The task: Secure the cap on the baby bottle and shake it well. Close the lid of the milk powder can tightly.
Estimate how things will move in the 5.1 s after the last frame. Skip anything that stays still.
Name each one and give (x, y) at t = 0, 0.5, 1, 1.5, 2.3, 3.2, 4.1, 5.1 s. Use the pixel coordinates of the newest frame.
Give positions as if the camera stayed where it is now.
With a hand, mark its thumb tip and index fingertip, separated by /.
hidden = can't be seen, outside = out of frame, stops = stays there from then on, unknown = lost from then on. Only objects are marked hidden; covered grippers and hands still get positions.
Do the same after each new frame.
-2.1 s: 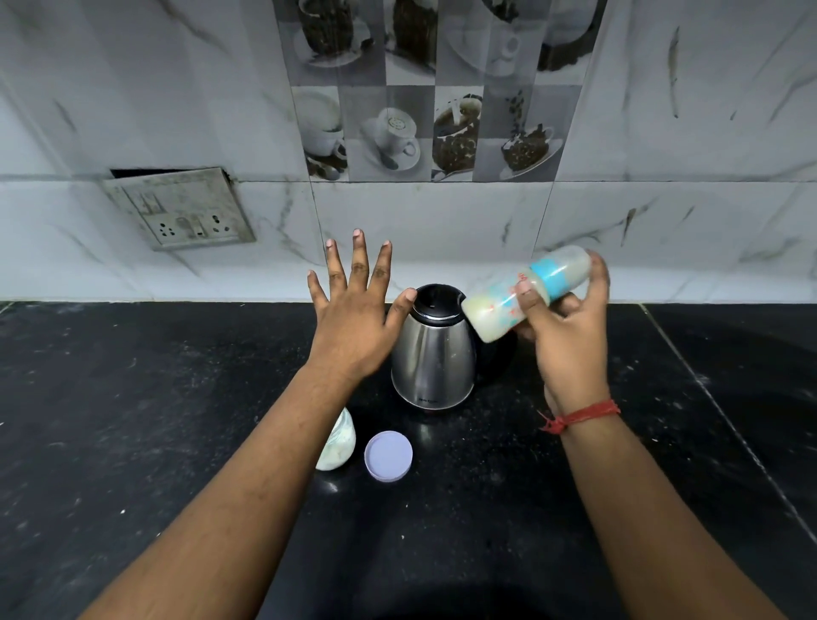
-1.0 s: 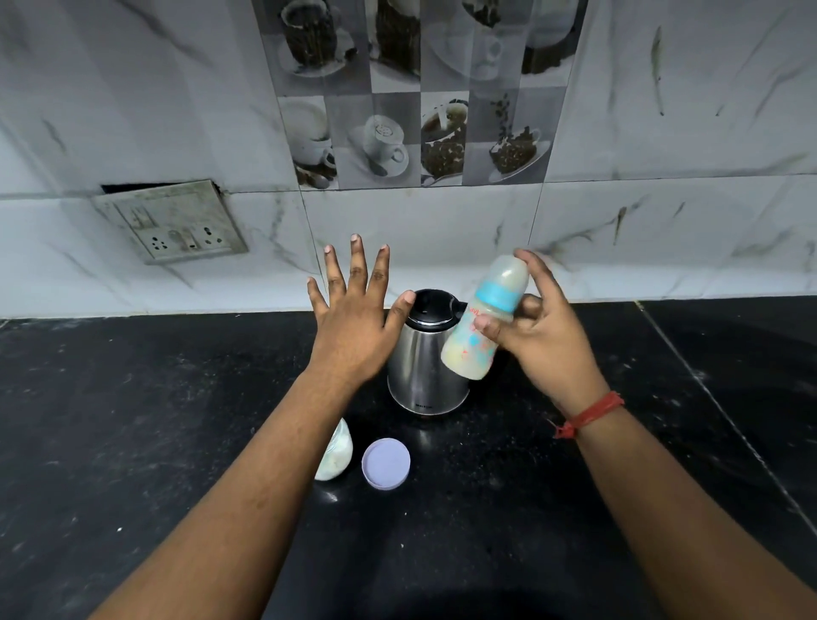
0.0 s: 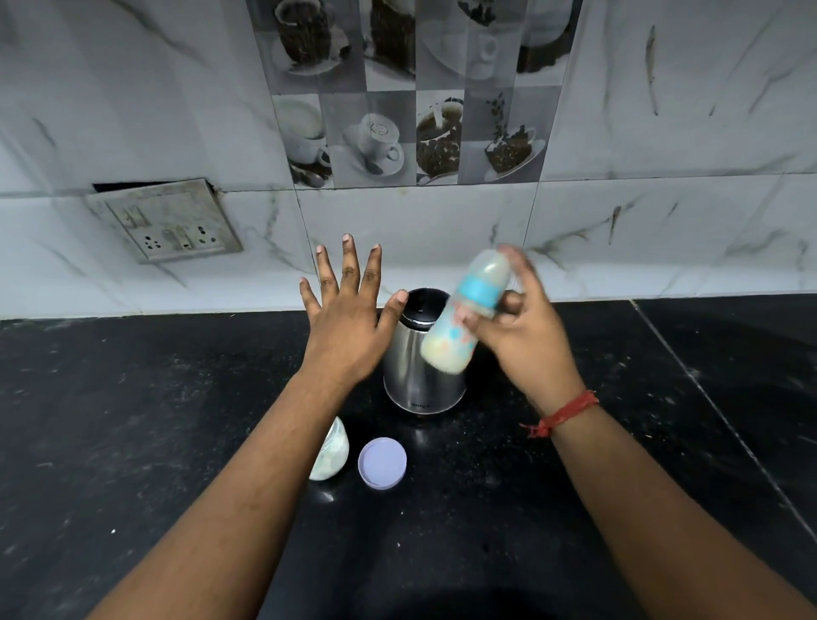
baby bottle with blue collar: (466, 312) (515, 288) (530, 276) (474, 316) (568, 283) (486, 393) (471, 441) (460, 440)
left hand: (402, 291)/(373, 246) (402, 293)/(374, 246) (402, 293)/(374, 245) (401, 294)/(371, 246) (404, 301)/(374, 252) (428, 391)/(405, 341) (426, 448)/(403, 396) (317, 442)/(261, 388)
right hand: (458, 314)/(501, 250) (498, 287)/(558, 244) (519, 272)/(583, 241) (472, 312)/(510, 254) (552, 273)/(620, 253) (475, 386)/(520, 334) (457, 457)/(481, 395) (354, 486)/(370, 428)

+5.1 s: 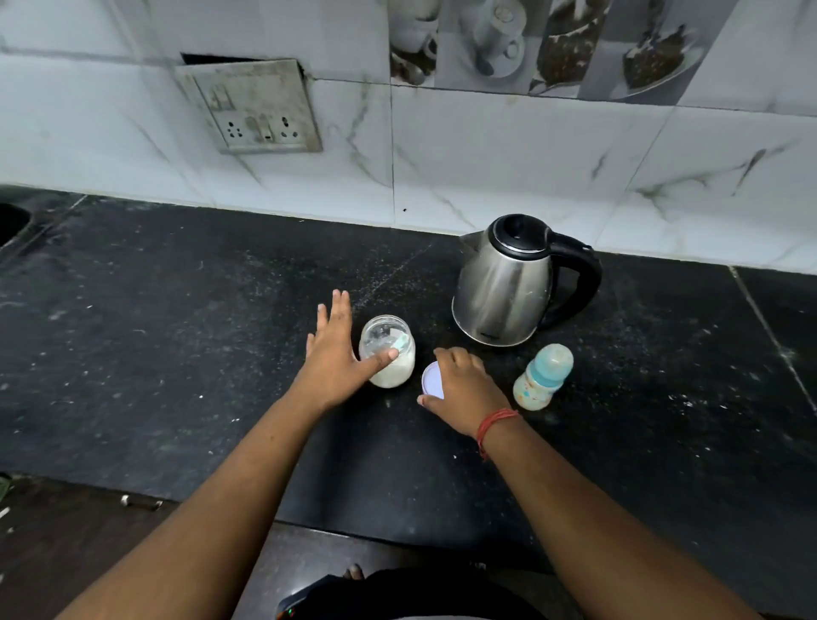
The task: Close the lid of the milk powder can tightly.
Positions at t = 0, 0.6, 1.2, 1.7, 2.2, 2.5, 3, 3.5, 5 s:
clear milk powder jar: (387, 352) (390, 347) (421, 338) (445, 326) (448, 346) (450, 320) (446, 318) (445, 309) (427, 333)
round lavender lid: (438, 381) (445, 369) (469, 297) (463, 303) (467, 322) (466, 303) (463, 299) (465, 289) (437, 314)
left hand: (394, 352)/(343, 292) (407, 379)/(368, 318) (434, 373)/(407, 313) (462, 358)/(442, 293) (446, 370)/(454, 310) (456, 357)/(457, 289) (453, 351)/(444, 284) (451, 345)/(439, 276) (440, 365)/(428, 302)
right hand: (419, 398)/(438, 349) (428, 384)/(444, 341) (454, 298)/(491, 286) (443, 327)/(460, 293) (460, 351)/(434, 296) (437, 331)/(459, 284) (458, 331)/(440, 261) (450, 284)/(491, 305) (422, 337)/(439, 275)

